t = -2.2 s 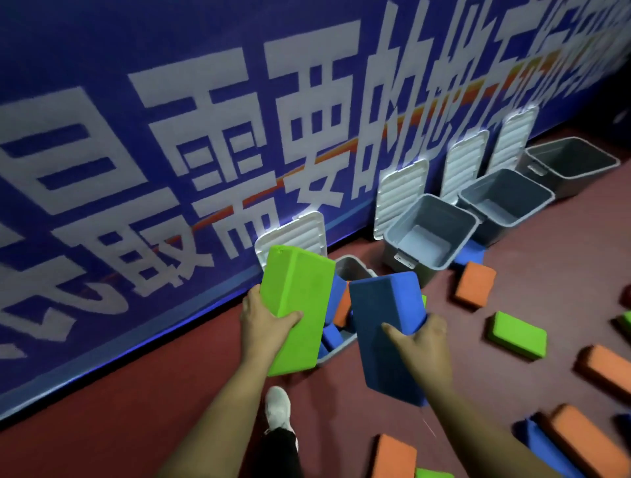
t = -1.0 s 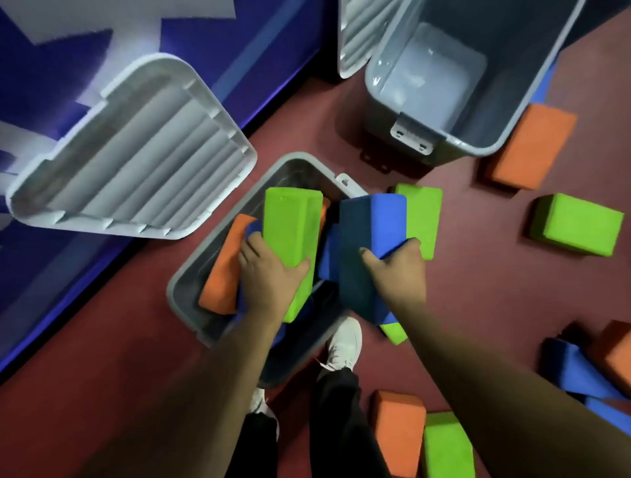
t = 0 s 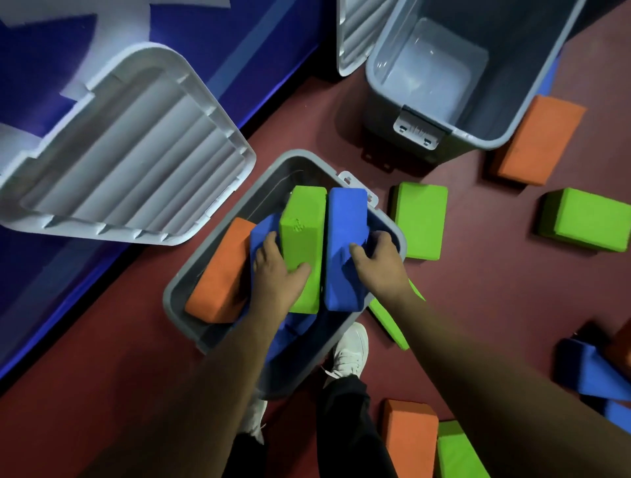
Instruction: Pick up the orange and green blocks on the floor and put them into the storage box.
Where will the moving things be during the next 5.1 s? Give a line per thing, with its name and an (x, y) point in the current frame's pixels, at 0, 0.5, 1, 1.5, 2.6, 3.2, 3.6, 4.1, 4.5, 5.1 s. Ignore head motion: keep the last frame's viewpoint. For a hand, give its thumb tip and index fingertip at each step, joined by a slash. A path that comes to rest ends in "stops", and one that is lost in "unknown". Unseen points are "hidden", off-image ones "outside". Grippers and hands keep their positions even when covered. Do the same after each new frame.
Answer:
left hand: (309, 263)/(273, 233) (294, 349)/(263, 200) unknown
right hand: (352, 244)/(367, 240) outside unknown

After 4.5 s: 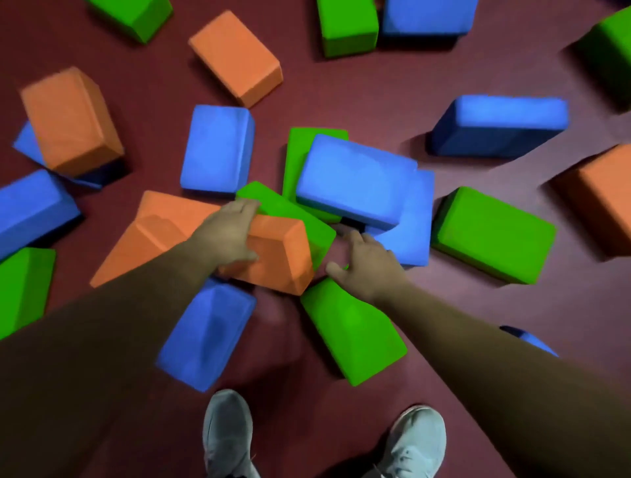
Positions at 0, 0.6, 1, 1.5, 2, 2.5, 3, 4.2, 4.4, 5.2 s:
orange foam block: (271, 253) (211, 241) (183, 264) outside hidden hidden hidden hidden hidden hidden
green foam block: (294, 219) (288, 231) (279, 236) outside hidden hidden hidden hidden hidden hidden
left hand: (255, 263)/(256, 208) (203, 272)/(165, 232) (169, 275)/(123, 250) unknown
right hand: (324, 264)/(343, 238) (290, 247)/(318, 222) (265, 249)/(286, 217) unknown

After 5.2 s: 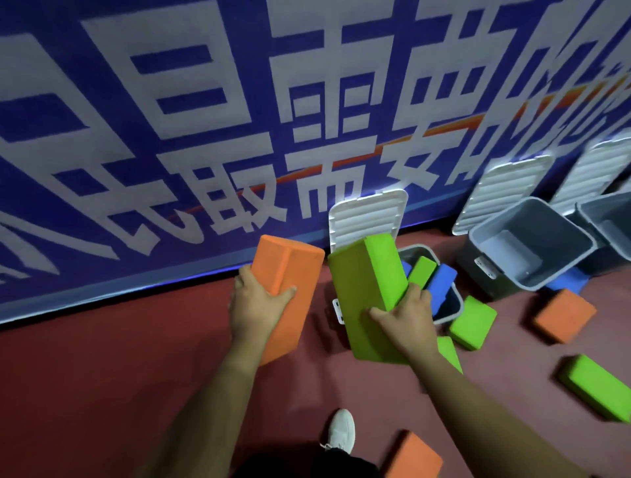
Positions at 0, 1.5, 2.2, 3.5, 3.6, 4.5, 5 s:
orange foam block: (284, 294) (365, 279) (356, 282) (346, 293) stops
green foam block: (373, 298) (386, 290) (378, 303) (369, 312) stops
left hand: (294, 286)/(251, 270) (369, 279)/(361, 265) (364, 280)/(356, 271) (453, 234)/(452, 224) (515, 245)/(513, 233) outside outside/(431, 471)
right hand: (369, 311)/(402, 298) (381, 280)/(395, 278) (376, 290)/(388, 286) (494, 288)/(521, 294) (560, 324)/(600, 335) outside outside

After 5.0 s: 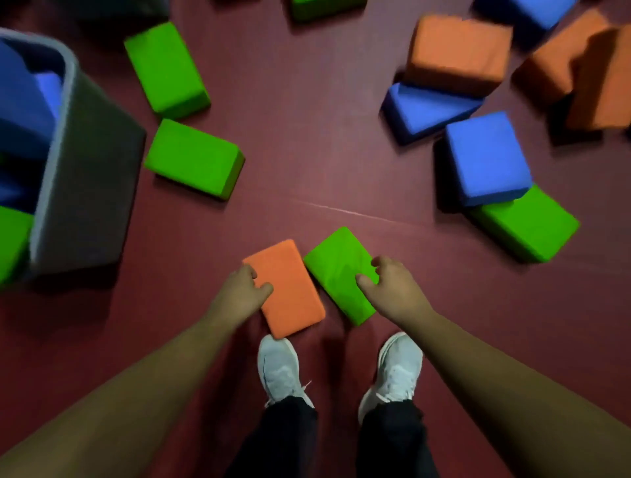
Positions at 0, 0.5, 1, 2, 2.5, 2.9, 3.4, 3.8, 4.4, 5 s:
orange foam block: (285, 288) (279, 288) (279, 249) hidden hidden hidden outside outside outside outside
green foam block: (343, 274) (343, 274) (346, 276) hidden hidden hidden hidden outside outside outside
left hand: (268, 287)/(255, 284) (273, 287)/(261, 295) (289, 263)/(255, 253) unknown
right hand: (356, 279)/(371, 270) (297, 279)/(305, 292) (332, 268)/(356, 249) unknown

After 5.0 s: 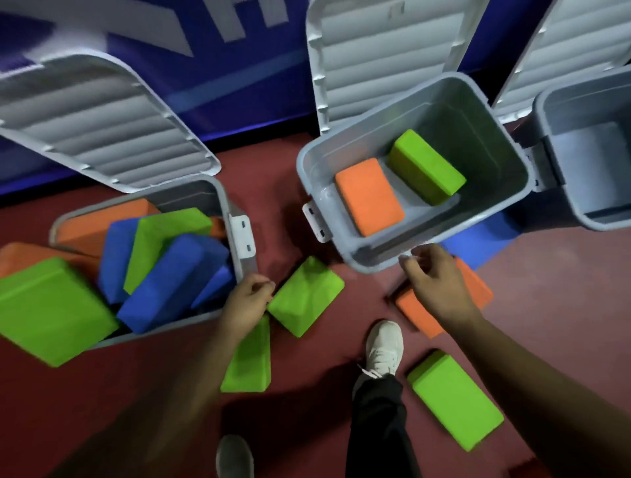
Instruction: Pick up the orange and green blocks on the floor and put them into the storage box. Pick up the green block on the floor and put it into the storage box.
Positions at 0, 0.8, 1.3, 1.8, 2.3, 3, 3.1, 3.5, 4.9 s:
green foam block: (249, 357) (244, 352) (232, 360) (164, 381) hidden outside outside (342, 129) (359, 207)
green foam block: (306, 296) (306, 296) (305, 291) (278, 353) hidden outside outside (438, 120) (420, 206)
left hand: (272, 287)/(273, 289) (249, 356)/(236, 352) (227, 364)/(211, 361) (153, 394)/(143, 372) unknown
right hand: (399, 255)/(407, 255) (308, 321)/(310, 329) (284, 308)/(304, 311) (241, 385)/(297, 379) unknown

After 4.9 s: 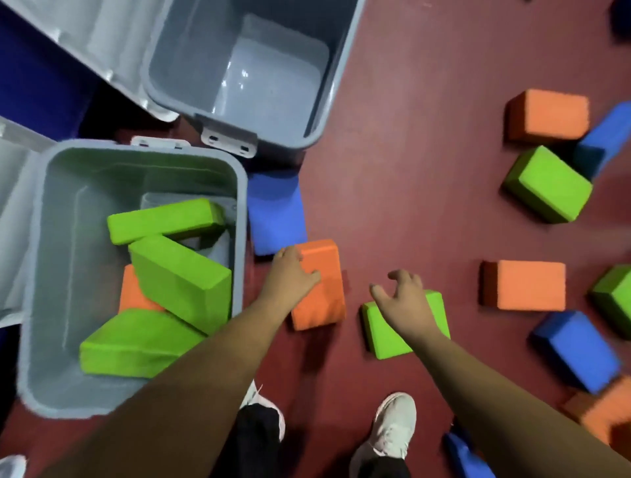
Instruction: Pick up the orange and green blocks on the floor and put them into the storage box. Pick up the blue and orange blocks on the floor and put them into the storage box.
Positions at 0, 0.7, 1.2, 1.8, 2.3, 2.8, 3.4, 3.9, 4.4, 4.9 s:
orange foam block: (317, 284) (342, 277) (395, 268) (381, 239) (75, 228) (47, 294) (85, 283) stops
green foam block: (404, 325) (404, 325) (406, 321) (441, 286) (258, 213) (120, 269) (162, 294) stops
blue foam block: (276, 212) (276, 212) (276, 212) (276, 212) (276, 212) (276, 212) (276, 212) (276, 212) (286, 215) (447, 174)
left hand: (319, 277)/(300, 262) (351, 284)/(329, 257) (397, 305)/(384, 270) (407, 286)/(372, 240) (34, 316)/outside (1, 319)/outside (77, 255)/(71, 252) (288, 216)/(276, 217) (273, 222)/(260, 237) (433, 185)/(414, 183)
right hand: (374, 289)/(388, 280) (387, 270)/(367, 280) (402, 323)/(394, 333) (445, 308)/(460, 302) (249, 288)/(322, 213) (59, 300)/(112, 242) (161, 226)/(185, 235) (324, 187)/(330, 192) (300, 214)/(310, 217) (472, 192)/(482, 199)

